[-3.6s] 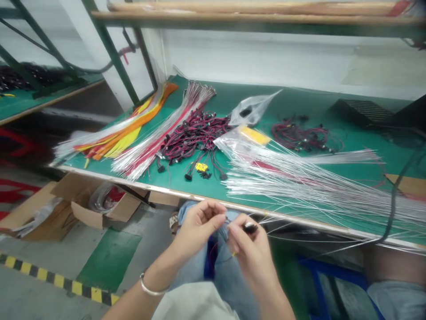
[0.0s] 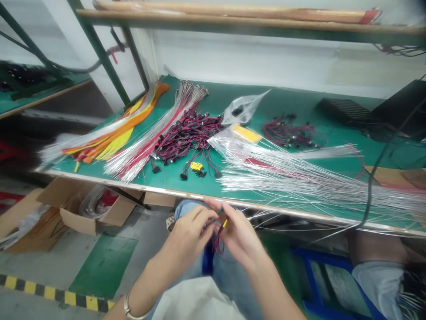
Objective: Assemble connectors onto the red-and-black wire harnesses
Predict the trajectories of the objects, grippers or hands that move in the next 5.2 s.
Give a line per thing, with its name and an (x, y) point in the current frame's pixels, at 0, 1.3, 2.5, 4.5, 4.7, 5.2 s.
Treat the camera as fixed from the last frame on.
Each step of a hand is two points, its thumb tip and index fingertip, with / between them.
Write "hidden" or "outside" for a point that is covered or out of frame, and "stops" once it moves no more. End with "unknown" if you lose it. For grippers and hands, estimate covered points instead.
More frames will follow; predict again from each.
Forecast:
red-and-black wire harness: (219, 236) (220, 233) (220, 230) (213, 224) (217, 224) (227, 220)
left hand: (212, 224)/(217, 221) (218, 222)/(222, 218) (217, 220)/(216, 221) (214, 280)/(203, 287) (230, 282)/(219, 287) (232, 278)/(228, 272)
right hand: (221, 201)/(209, 200) (228, 197)/(209, 207) (227, 200)/(209, 200) (200, 225)/(191, 232) (206, 225)/(200, 218) (216, 218)/(217, 225)

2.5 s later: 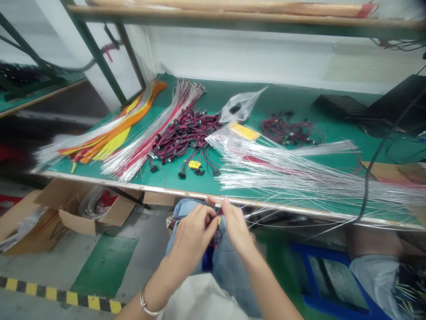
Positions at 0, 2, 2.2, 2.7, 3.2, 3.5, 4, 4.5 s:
red-and-black wire harness: (218, 228) (211, 222) (215, 221) (224, 218) (220, 223) (216, 222) (205, 214) (211, 208)
left hand: (215, 218)/(214, 219) (211, 277)/(200, 284) (228, 278)/(217, 284) (230, 275)/(225, 268) (205, 218)/(205, 225) (209, 209)/(207, 215) (189, 173)/(190, 176) (189, 160)/(185, 162)
right hand: (225, 198)/(207, 199) (198, 223)/(189, 230) (204, 223)/(197, 216) (214, 216)/(215, 223) (205, 225)/(207, 232) (206, 214)/(208, 224) (206, 215)/(206, 226) (222, 203)/(224, 217)

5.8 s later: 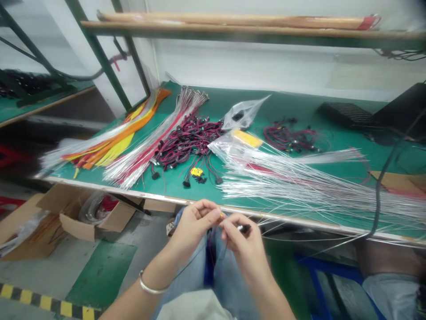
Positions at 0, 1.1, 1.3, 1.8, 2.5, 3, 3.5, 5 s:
left hand: (223, 213)/(219, 213) (199, 174)/(196, 177) (213, 195)/(209, 197) (226, 218)/(225, 215) (221, 220)/(220, 219) (220, 220)/(218, 219) (219, 220)/(218, 221) (165, 194)/(164, 201)
right hand: (223, 219)/(224, 232) (236, 217)/(234, 226) (229, 218)/(228, 229) (227, 222)/(227, 236) (223, 227)/(226, 239) (222, 228)/(227, 240) (224, 228)/(227, 238) (220, 229)/(224, 240)

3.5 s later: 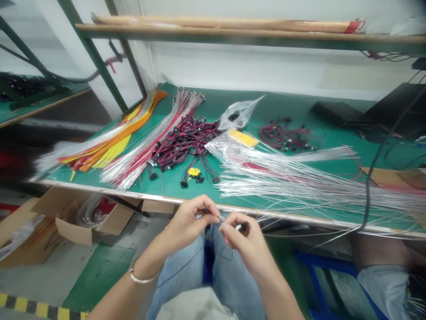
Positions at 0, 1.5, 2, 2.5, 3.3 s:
red-and-black wire harness: (224, 231) (212, 227) (221, 232) (219, 231) (216, 233)
small yellow sleeve: hidden hidden (237, 238) (227, 227) (218, 227)
left hand: (216, 217)/(214, 218) (162, 193)/(162, 200) unknown
right hand: (220, 224)/(224, 234) (216, 226)/(221, 236) (231, 218)/(233, 228) (225, 208)/(224, 219) (211, 236)/(218, 223)

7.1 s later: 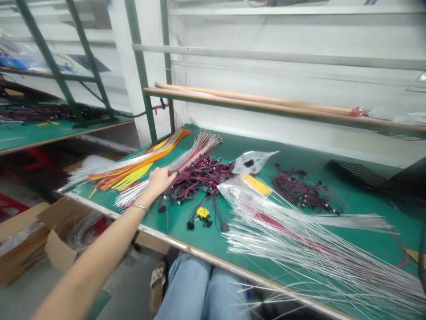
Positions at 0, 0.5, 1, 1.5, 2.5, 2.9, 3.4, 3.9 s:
red-and-black wire harness: (172, 175) (122, 122) (146, 181) (187, 285) (165, 302) (174, 282) (186, 280) (186, 288)
left hand: (178, 174)/(173, 176) (105, 112)/(104, 113) unknown

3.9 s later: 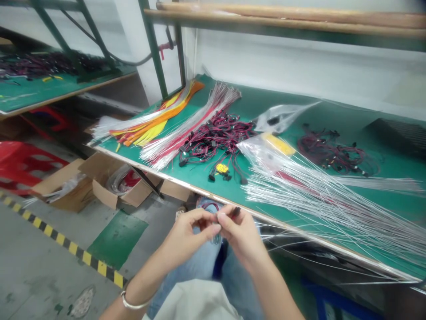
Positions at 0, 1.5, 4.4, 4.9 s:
red-and-black wire harness: (217, 219) (221, 217) (235, 224) (242, 228)
right hand: (219, 215)/(220, 220) (234, 199)/(219, 201) (237, 213)/(233, 220) (238, 219)/(236, 229)

